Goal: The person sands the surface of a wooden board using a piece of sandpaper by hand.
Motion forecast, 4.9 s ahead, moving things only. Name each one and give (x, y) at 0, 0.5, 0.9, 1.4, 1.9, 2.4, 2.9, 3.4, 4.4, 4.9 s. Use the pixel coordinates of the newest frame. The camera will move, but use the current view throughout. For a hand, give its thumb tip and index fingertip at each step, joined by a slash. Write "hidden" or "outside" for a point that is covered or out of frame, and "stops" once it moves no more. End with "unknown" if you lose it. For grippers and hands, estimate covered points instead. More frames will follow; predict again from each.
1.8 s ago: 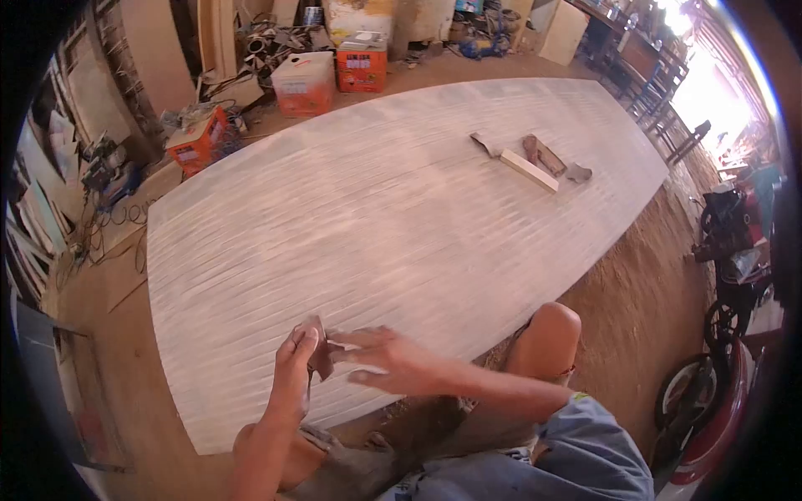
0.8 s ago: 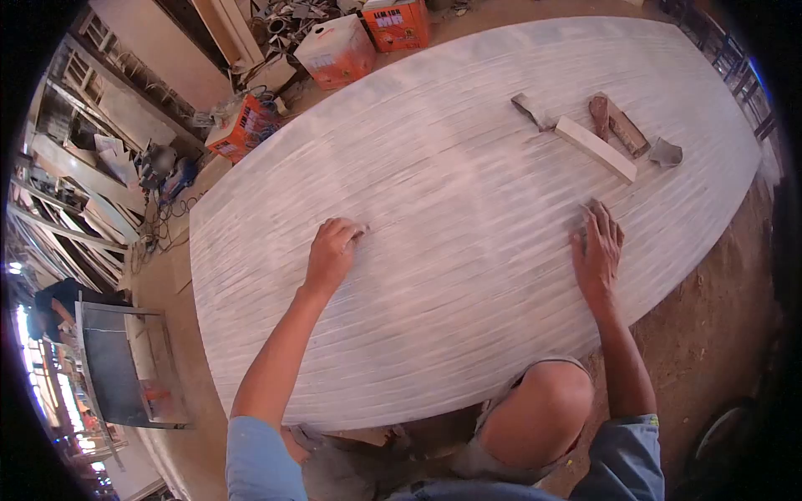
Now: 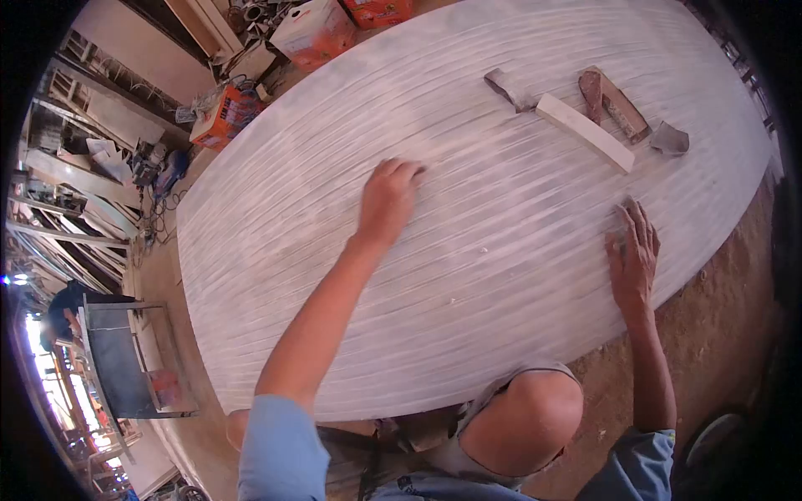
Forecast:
folded brown sandpaper: (417, 172) (407, 176) (304, 231) (382, 188) (351, 203) (264, 258) (228, 279) (370, 190) (206, 297) (188, 320)
left hand: (418, 181)/(418, 171) (410, 181)/(410, 172) (307, 234)/(311, 226) (382, 195)/(382, 187) (338, 213)/(344, 206) (264, 261)/(265, 256) (230, 282)/(230, 278) (359, 200)/(368, 193) (206, 300)/(205, 295) (188, 320)/(187, 315)
right hand: (617, 240)/(626, 209) (617, 236)/(629, 204) (616, 238)/(626, 205) (620, 238)/(628, 207) (571, 242)/(586, 214) (571, 239)/(582, 211) (572, 240)/(582, 210) (571, 240)/(581, 212) (588, 227)/(596, 204) (588, 230)/(594, 205)

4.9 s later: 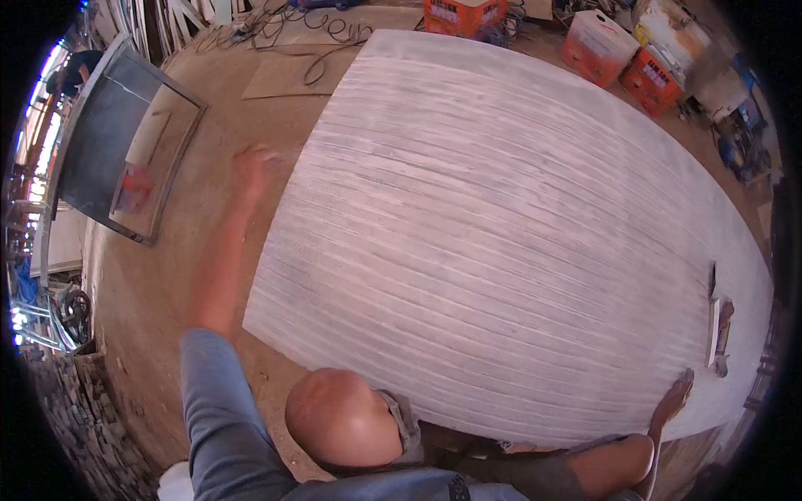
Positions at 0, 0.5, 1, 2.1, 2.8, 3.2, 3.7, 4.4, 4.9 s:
folded brown sandpaper: (272, 160) (444, 172) (636, 249) (578, 224) (545, 205) (617, 240) (509, 198) (365, 145) (392, 151)
left hand: (272, 160)/(277, 152) (433, 176)/(440, 170) (628, 250)/(633, 250) (579, 227)/(584, 224) (545, 213)/(553, 210) (605, 238)/(607, 238) (495, 204)/(506, 198) (362, 141)/(365, 136) (400, 155)/(407, 149)

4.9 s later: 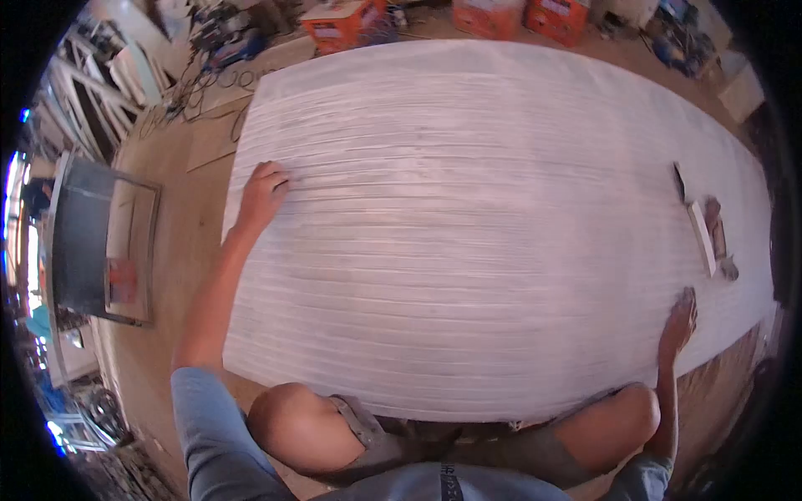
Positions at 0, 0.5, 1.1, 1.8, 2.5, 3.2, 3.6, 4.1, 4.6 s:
folded brown sandpaper: (282, 184) (592, 176) (627, 179) (542, 167) (311, 194) (533, 204) (541, 178) (356, 172) (302, 178)
left hand: (291, 185)/(294, 177) (581, 177)/(585, 177) (625, 184)/(622, 180) (537, 171)/(538, 166) (310, 181)/(304, 168) (313, 255)/(307, 234) (231, 235)/(219, 226) (229, 232)/(220, 229) (227, 213)/(228, 219)
right hand: (679, 306)/(689, 290) (681, 305)/(692, 289) (680, 304)/(693, 291) (681, 303)/(692, 287) (669, 278)/(679, 260) (532, 193)/(537, 183) (547, 185)/(537, 179) (362, 173)/(360, 174) (307, 177)/(304, 178)

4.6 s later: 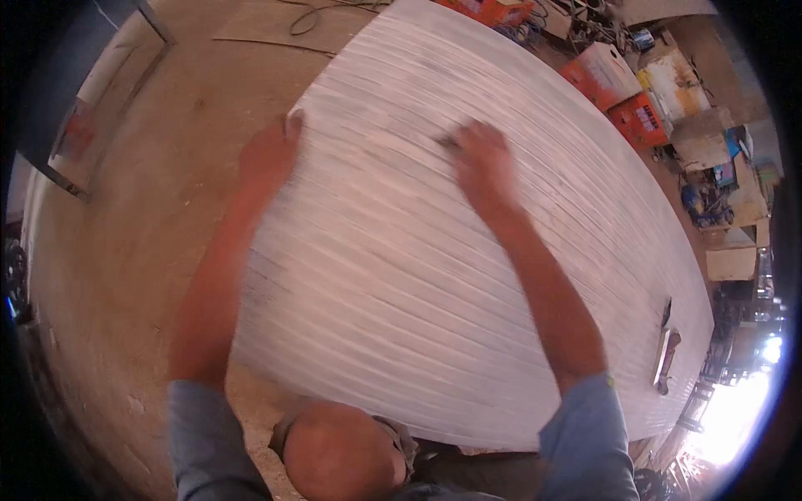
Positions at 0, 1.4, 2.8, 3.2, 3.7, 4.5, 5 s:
folded brown sandpaper: (449, 144) (332, 92) (306, 65) (308, 67) (600, 236) (638, 277) (538, 167)
left hand: (300, 115)/(282, 121) (321, 137)/(314, 111) (329, 131)/(319, 109) (329, 130)/(318, 115) (332, 108)/(317, 103) (309, 102)/(286, 106) (310, 99)/(290, 105)
right hand: (458, 149)/(451, 146) (333, 96)/(334, 91) (321, 70)/(319, 68) (321, 69)/(324, 65) (596, 233)/(597, 230) (634, 278)/(634, 275) (549, 175)/(539, 172)

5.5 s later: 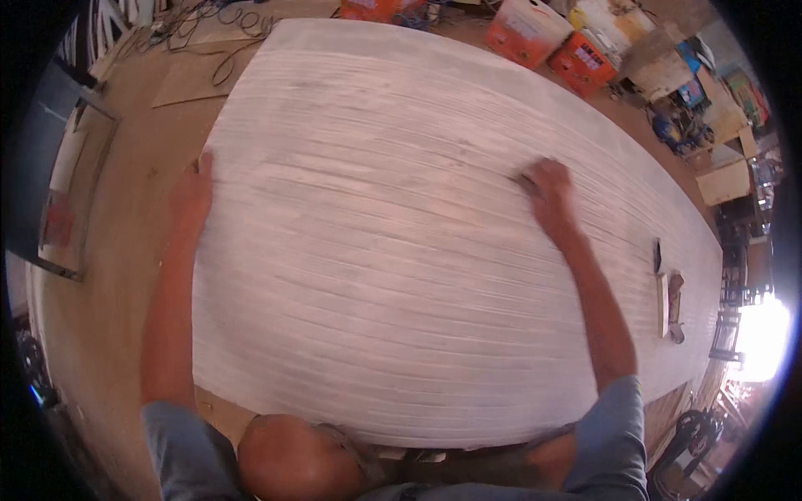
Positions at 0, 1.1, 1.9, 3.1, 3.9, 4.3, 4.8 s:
folded brown sandpaper: (524, 180) (228, 111) (215, 110) (516, 160) (482, 146) (226, 99) (265, 99)
right hand: (522, 183)/(524, 178) (238, 111)/(240, 108) (224, 111)/(224, 108) (519, 169)/(518, 156) (482, 151)/(480, 143) (231, 101)/(231, 95) (267, 102)/(267, 102)

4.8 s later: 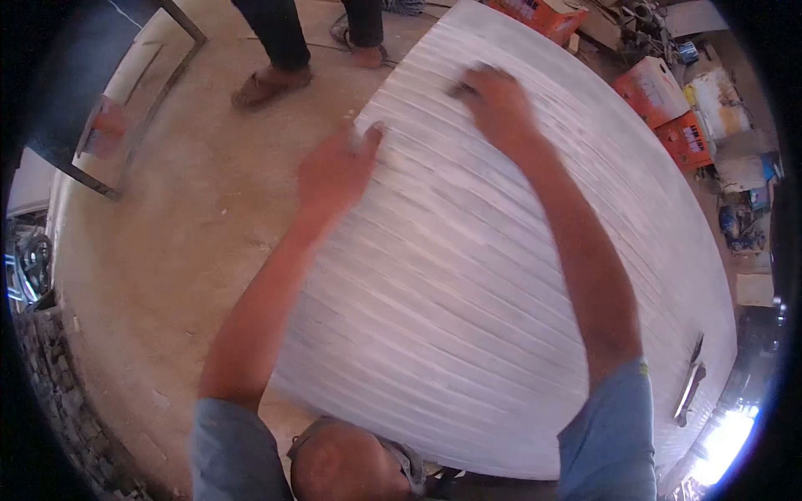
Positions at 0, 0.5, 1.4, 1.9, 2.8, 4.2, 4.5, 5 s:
folded brown sandpaper: (462, 88) (628, 196) (695, 311) (661, 438) (642, 456) (639, 448) (701, 459) (647, 330)
left hand: (377, 131)/(346, 125) (378, 131)/(346, 129) (380, 129)/(341, 127) (666, 399)/(678, 360) (651, 455)/(654, 446) (631, 448)/(625, 443) (587, 410)/(601, 386) (552, 407)/(589, 380)
right hand: (465, 93)/(461, 91) (623, 201)/(624, 196) (689, 312)/(689, 308) (668, 439)/(659, 434) (654, 454)/(629, 450) (653, 455)/(643, 439) (700, 462)/(707, 445) (645, 334)/(646, 328)

